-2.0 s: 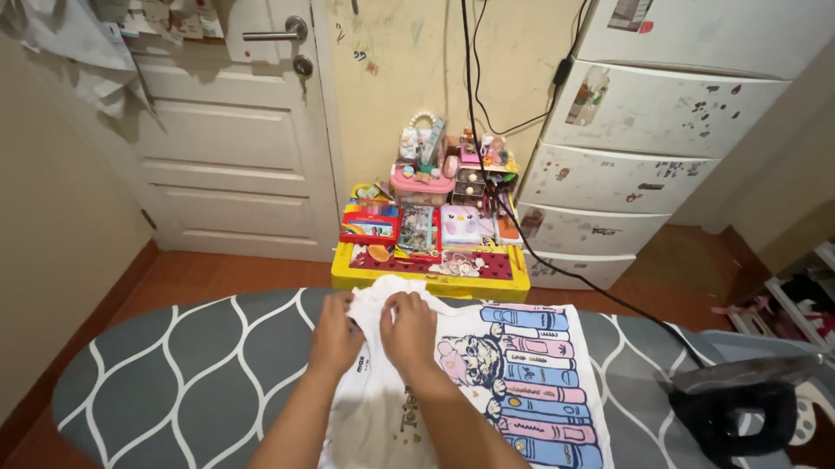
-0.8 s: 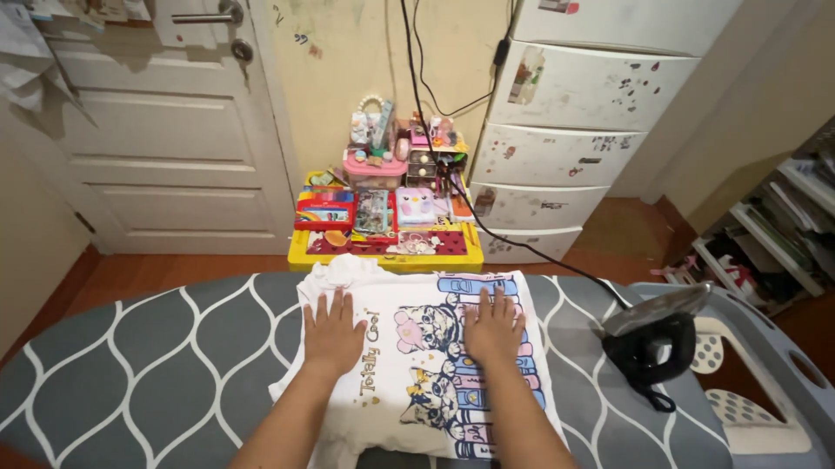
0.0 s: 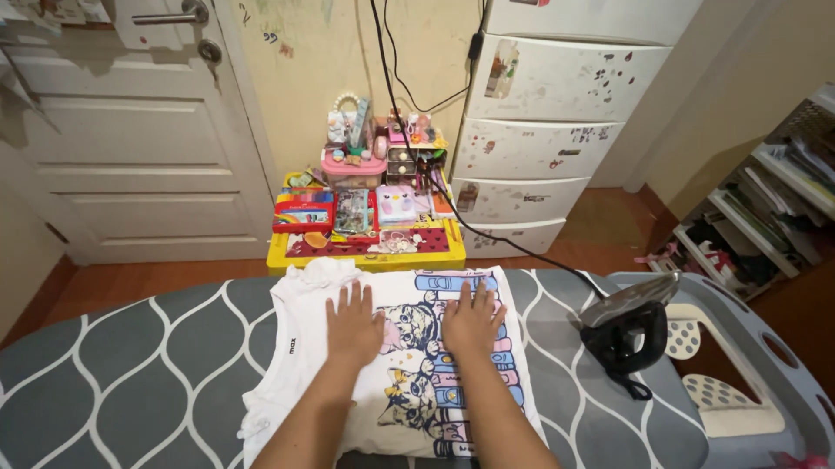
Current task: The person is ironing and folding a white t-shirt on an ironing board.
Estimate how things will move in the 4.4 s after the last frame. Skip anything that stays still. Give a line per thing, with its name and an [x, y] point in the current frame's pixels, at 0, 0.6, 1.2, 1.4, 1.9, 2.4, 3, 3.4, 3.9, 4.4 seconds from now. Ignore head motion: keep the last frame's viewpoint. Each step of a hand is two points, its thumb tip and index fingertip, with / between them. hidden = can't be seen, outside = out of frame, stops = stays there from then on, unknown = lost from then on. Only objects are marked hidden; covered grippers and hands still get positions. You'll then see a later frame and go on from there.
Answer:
white t-shirt with cat and books print: [398, 356] [393, 387] [402, 397] [401, 396] [405, 418] [405, 418] [394, 397] [394, 398] [397, 398] [422, 406]
left hand: [384, 315]/[369, 286] [352, 363]/[340, 330] [380, 402]/[367, 361] [372, 405]/[359, 364] outside/[365, 462] [410, 399]/[417, 380] [369, 400]/[358, 361] [317, 406]/[305, 369] [407, 400]/[396, 359] [536, 401]/[530, 365]
right hand: [451, 302]/[469, 282] [465, 355]/[481, 328] [457, 398]/[475, 362] [474, 402]/[493, 367] [539, 417]/[550, 393] [487, 406]/[472, 375] [469, 401]/[483, 365] [500, 402]/[519, 371] [427, 398]/[440, 363] [604, 375]/[635, 364]

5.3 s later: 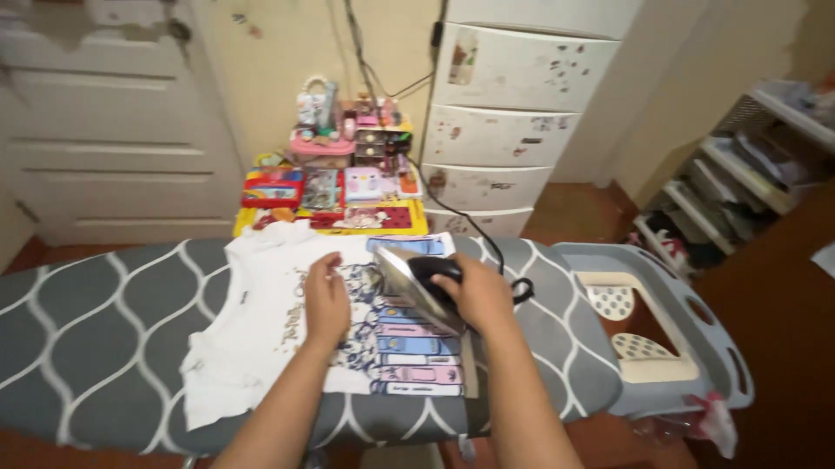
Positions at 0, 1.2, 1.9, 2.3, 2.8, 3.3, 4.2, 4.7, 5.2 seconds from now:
white t-shirt with cat and books print: [333, 315] [303, 305] [307, 310] [314, 315] [303, 318] [313, 310] [308, 312] [324, 317] [322, 316]
black and silver corded iron: [428, 287] [288, 334] [305, 344] [317, 357] [285, 365] [268, 371] [338, 337] [345, 371] [394, 342]
left hand: [335, 274]/[336, 256] [189, 350]/[179, 336] [182, 357]/[177, 344] [185, 356]/[181, 345] [199, 412]/[180, 388] [200, 411]/[178, 396] [234, 346]/[235, 322] [236, 354]/[240, 333] [310, 345]/[305, 317]
right hand: [435, 278]/[450, 264] [263, 336]/[288, 310] [285, 343]/[317, 322] [295, 356]/[329, 336] [261, 367]/[295, 340] [245, 375]/[280, 347] [319, 333]/[349, 311] [333, 370]/[360, 342] [383, 340]/[406, 318]

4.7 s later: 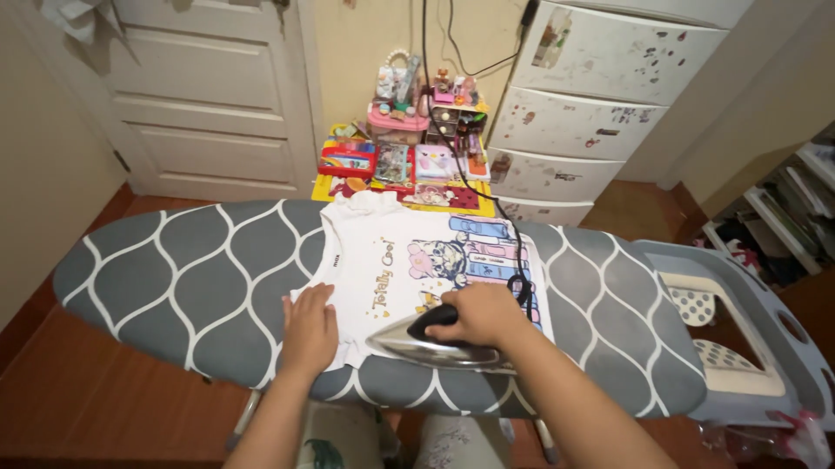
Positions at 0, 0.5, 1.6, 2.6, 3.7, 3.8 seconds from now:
black and silver corded iron: [437, 339] [482, 317] [555, 314] [447, 274] [390, 231] [385, 230]
left hand: [329, 309]/[332, 290] [394, 309]/[390, 282] [394, 310]/[390, 282] [386, 313]/[387, 295] [319, 219]/[312, 214] [317, 214]/[312, 213]
right hand: [430, 336]/[452, 312] [475, 313]/[494, 294] [546, 291]/[578, 295] [435, 268]/[459, 257] [375, 224]/[402, 218] [370, 222]/[398, 216]

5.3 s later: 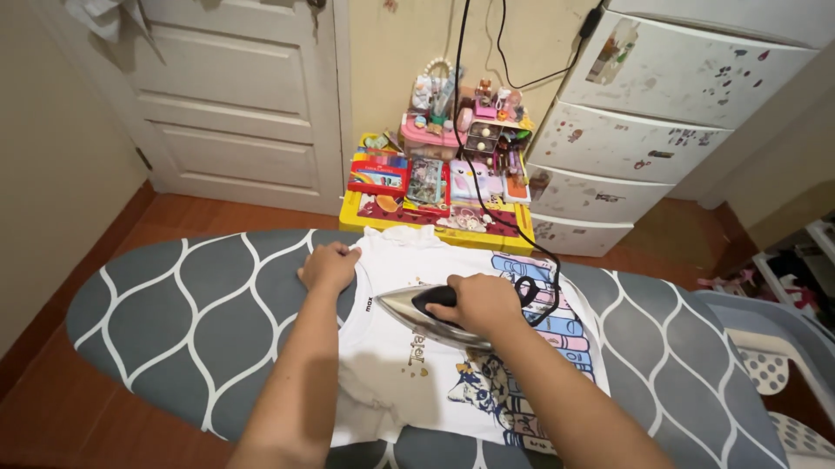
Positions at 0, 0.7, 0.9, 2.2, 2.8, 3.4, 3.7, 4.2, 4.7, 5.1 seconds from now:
white t-shirt with cat and books print: [457, 345] [456, 330] [460, 330] [474, 332] [474, 332] [474, 332] [474, 332] [474, 332] [474, 332] [460, 327]
black and silver corded iron: [437, 313] [445, 270] [431, 264] [561, 305] [602, 311] [634, 306] [714, 294] [704, 314] [665, 324] [665, 324]
left hand: [359, 251]/[348, 254] [353, 248]/[344, 252] [351, 248]/[343, 252] [368, 252]/[344, 234] [433, 301]/[418, 267] [431, 300]/[417, 266] [433, 300]/[420, 267] [600, 340]/[605, 307] [568, 398]/[578, 370] [425, 441]/[438, 410]
right hand: [429, 313]/[457, 299] [431, 261]/[458, 250] [423, 258]/[447, 246] [560, 290]/[588, 291] [597, 288]/[625, 297] [641, 273]/[670, 290] [734, 290]/[732, 309] [711, 331]/[717, 337] [596, 393]/[600, 372] [558, 422]/[544, 414]

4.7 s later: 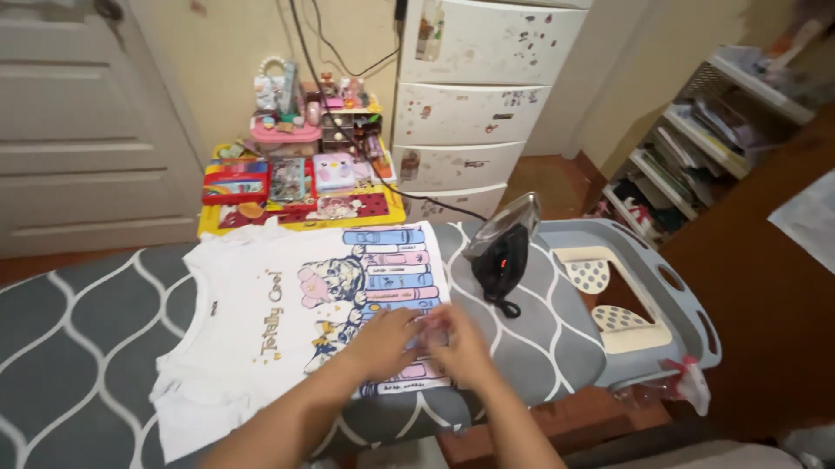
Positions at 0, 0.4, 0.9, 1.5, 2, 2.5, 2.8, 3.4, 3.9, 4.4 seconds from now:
white t-shirt with cat and books print: [317, 313] [306, 317] [292, 352] [311, 373] [311, 375] [310, 377] [307, 381] [294, 379] stops
left hand: [416, 353]/[423, 325] [266, 433]/[276, 400] [192, 461]/[218, 448] [191, 316]/[196, 305] [231, 277]/[236, 284] [229, 274]/[234, 275] [227, 276]/[225, 275] [184, 323]/[188, 315] [195, 292]/[198, 287] [199, 301]/[204, 280]
right hand: [429, 339]/[431, 320] [403, 376]/[389, 372] [422, 398]/[404, 398] [305, 328]/[304, 321] [246, 289]/[254, 287] [249, 271]/[252, 272] [250, 286]/[261, 287] [221, 286]/[213, 286] [223, 277]/[212, 267] [236, 279]/[238, 269]

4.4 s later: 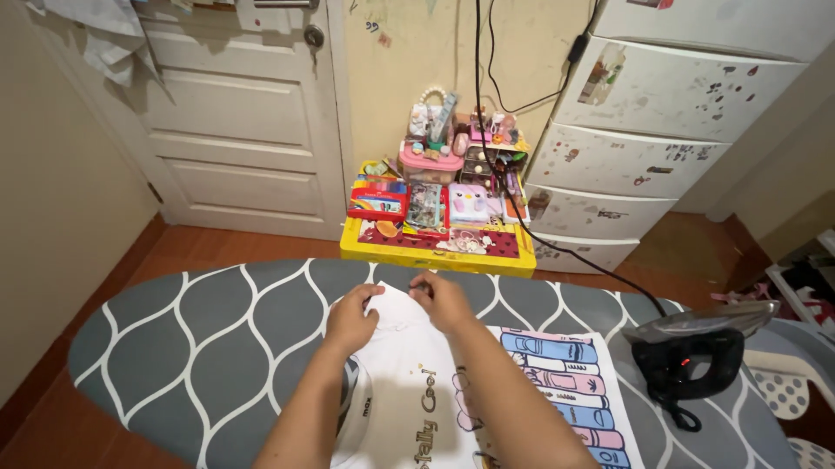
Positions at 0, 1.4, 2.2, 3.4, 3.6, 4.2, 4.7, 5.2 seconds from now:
white t-shirt with cat and books print: [459, 417] [498, 425] [456, 454] [455, 437] stops
black and silver corded iron: [691, 353] [731, 341] [457, 333] [425, 327] [415, 326] [426, 338] [436, 348] [426, 339]
left hand: [375, 311]/[381, 290] [631, 358]/[638, 338] [355, 333]/[347, 318] [336, 342]/[332, 339] [336, 344]/[332, 339] [334, 345]/[330, 342] [330, 343]/[328, 335] [334, 337]/[327, 331]
right hand: [409, 296]/[412, 286] [711, 370]/[752, 377] [455, 312]/[483, 293] [417, 320]/[440, 298] [404, 322]/[432, 302] [417, 340]/[441, 314] [436, 346]/[453, 318] [418, 338]/[445, 317]

